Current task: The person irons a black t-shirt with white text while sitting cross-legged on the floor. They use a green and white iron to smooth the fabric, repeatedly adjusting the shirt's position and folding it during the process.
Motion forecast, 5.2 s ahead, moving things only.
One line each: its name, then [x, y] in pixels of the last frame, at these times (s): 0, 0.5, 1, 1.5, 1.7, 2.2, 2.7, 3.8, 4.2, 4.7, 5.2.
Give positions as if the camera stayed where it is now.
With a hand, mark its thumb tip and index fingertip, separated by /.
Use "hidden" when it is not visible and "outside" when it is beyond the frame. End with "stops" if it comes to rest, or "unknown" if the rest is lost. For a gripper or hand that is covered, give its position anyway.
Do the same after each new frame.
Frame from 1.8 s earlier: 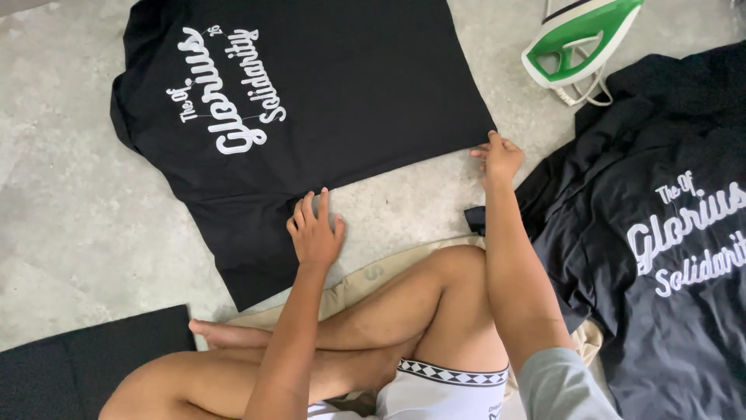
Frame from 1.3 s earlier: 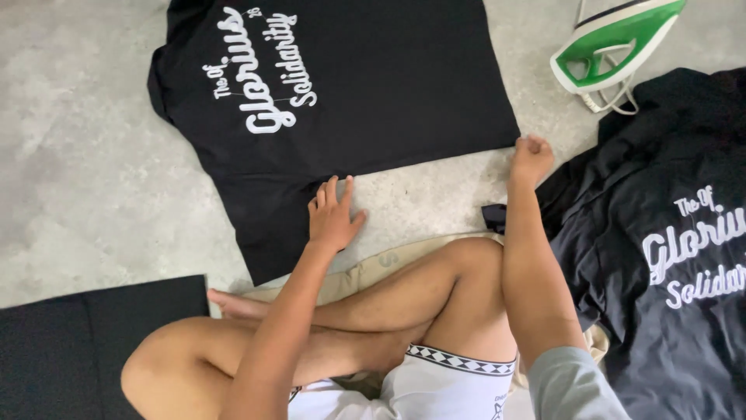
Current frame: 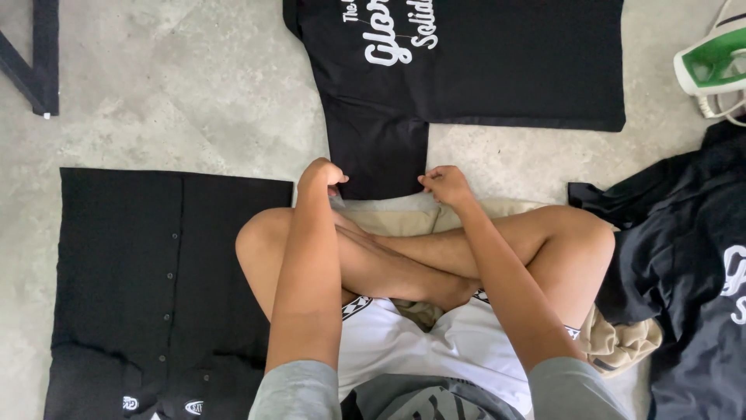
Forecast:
black shirt with white lettering: [452, 37] [461, 36] [453, 44] [455, 43] [462, 42] [468, 51] [460, 52] [473, 29] [473, 29] [468, 50] [465, 39]
left hand: [346, 179]/[329, 180] [355, 156]/[336, 139] [407, 139]/[402, 112] [410, 159]/[399, 126] [414, 181]/[399, 142] [365, 203]/[347, 215] [379, 218]/[356, 199] [392, 94]/[381, 91] [387, 35]/[387, 26] outside outside
right hand: [421, 180]/[425, 180] [489, 152]/[492, 146] [566, 143]/[567, 124] [564, 142]/[560, 133] [567, 156]/[562, 150] [422, 227]/[425, 206] [438, 226]/[444, 201] [420, 117]/[432, 88] [412, 46]/[418, 27] outside outside

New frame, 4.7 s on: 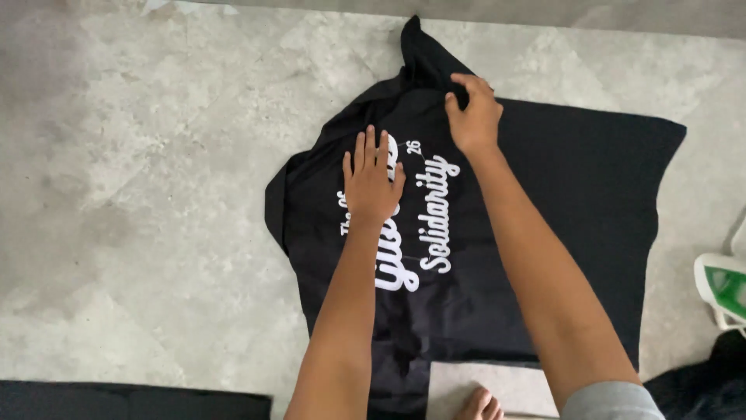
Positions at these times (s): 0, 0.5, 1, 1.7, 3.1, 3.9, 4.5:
left hand: [399, 164]/[385, 132] [400, 159]/[385, 126] [399, 161]/[384, 126] [400, 161]/[386, 127] [535, 155]/[535, 117] [566, 162]/[561, 121] [563, 178]/[563, 125]
right hand: [452, 94]/[452, 76] [454, 13]/[459, 4] [374, 44]/[391, 10] [416, 103]/[417, 63] [637, 133]/[665, 118] [590, 139]/[613, 106] [611, 240]/[634, 219]

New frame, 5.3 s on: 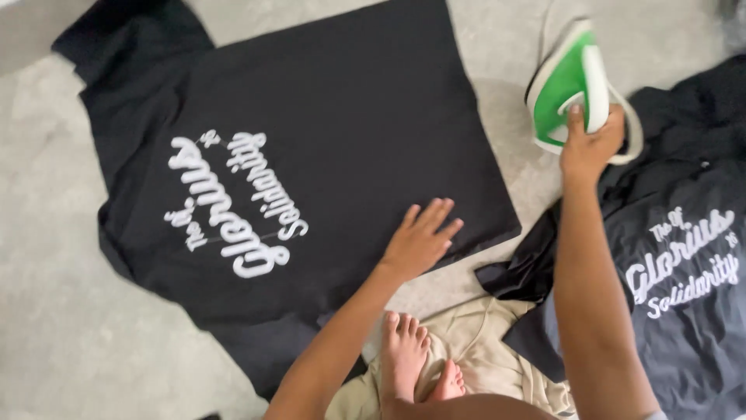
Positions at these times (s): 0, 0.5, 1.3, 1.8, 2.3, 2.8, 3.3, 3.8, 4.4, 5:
green and white iron: [568, 91] [367, 234] [304, 347] [282, 346] [258, 353] [278, 354] [267, 352] [260, 350] [293, 345] [296, 356]
left hand: [446, 241]/[459, 220] [286, 312]/[275, 292] outside/[233, 387] [258, 368]/[242, 364] [240, 394]/[232, 396] [241, 391]/[233, 392] [241, 390]/[234, 393] [243, 390]/[235, 393] [245, 392]/[235, 393] [257, 411]/outside
right hand: [578, 106]/[593, 116] [357, 262]/[374, 236] [289, 385]/[298, 353] [259, 376]/[280, 342] [230, 382]/[252, 352] [251, 381]/[274, 354] [242, 378]/[264, 352] [230, 376]/[256, 346] [279, 374]/[293, 352] [279, 390]/[289, 360]

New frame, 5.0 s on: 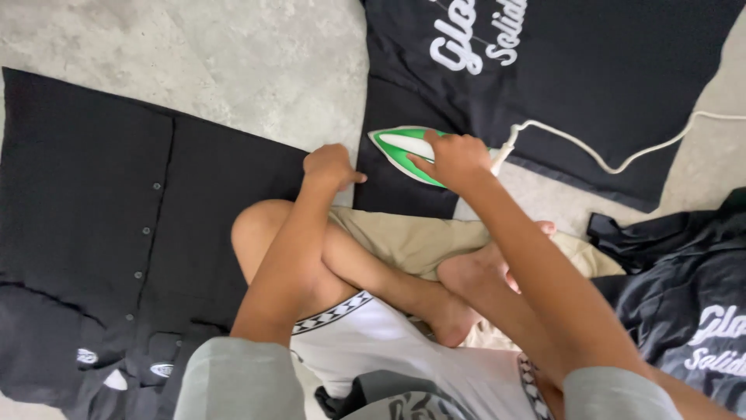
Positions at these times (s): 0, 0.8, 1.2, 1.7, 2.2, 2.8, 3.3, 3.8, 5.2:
green and white iron: [425, 155] [419, 162] [401, 162] [393, 144] [406, 157] [400, 179] [417, 181] [433, 171] [410, 124]
left hand: [363, 171]/[343, 176] [359, 201]/[339, 199] [354, 201]/[337, 197] [353, 205]/[339, 197] [340, 133]/[337, 125] [354, 151]/[346, 127] stops
right hand: [411, 159]/[432, 146] [406, 169]/[429, 158] [388, 174]/[408, 159] [384, 145]/[410, 138] [393, 169]/[415, 155] [388, 194]/[409, 180] [405, 198]/[425, 182] [420, 183]/[442, 172] [396, 120]/[428, 120]

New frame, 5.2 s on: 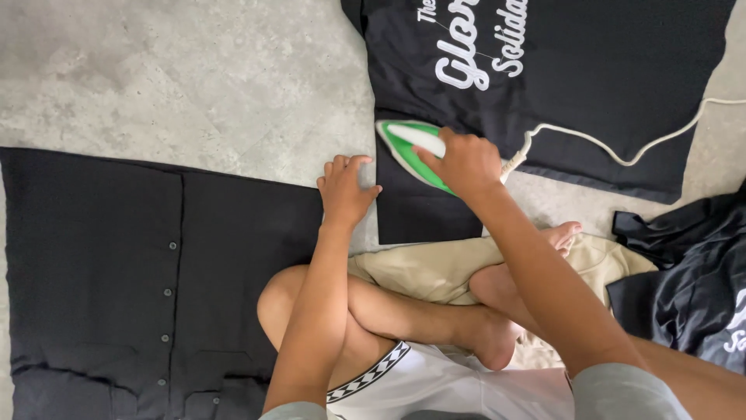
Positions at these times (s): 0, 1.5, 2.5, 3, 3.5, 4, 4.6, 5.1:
green and white iron: [429, 155] [441, 195] [411, 158] [406, 151] [447, 190] [434, 195] [426, 195] [426, 196]
left hand: [377, 189]/[368, 163] [383, 220]/[360, 191] [373, 212]/[359, 189] [369, 211]/[359, 191] [365, 168]/[339, 128] [383, 163]/[323, 127] [375, 167]/[322, 125] [373, 170]/[322, 125]
right hand: [416, 153]/[447, 148] [428, 194]/[449, 175] [398, 157]/[430, 150] [392, 140]/[426, 136] [436, 203]/[466, 188] [428, 213]/[450, 195] [415, 213]/[443, 202] [416, 214]/[445, 203]

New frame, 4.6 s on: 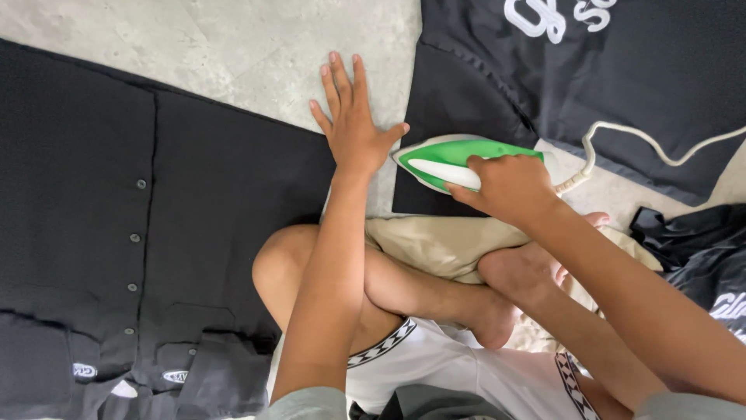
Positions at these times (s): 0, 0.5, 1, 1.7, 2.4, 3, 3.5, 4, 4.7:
green and white iron: [466, 167] [466, 168] [471, 169] [558, 171] outside outside [539, 208] [516, 194] [639, 203]
left hand: [409, 122]/[355, 57] [406, 125]/[355, 57] [408, 122]/[355, 59] [413, 138]/[371, 76] [584, 270]/[590, 258] [517, 257]/[494, 229] [462, 261]/[459, 223] [445, 261]/[447, 228] [485, 246]/[472, 228]
right hand: [451, 188]/[484, 178] [451, 189]/[486, 180] [458, 189]/[492, 181] [570, 184]/[593, 184] outside outside [523, 222]/[542, 191] [499, 206]/[519, 179] [637, 208]/[658, 191]

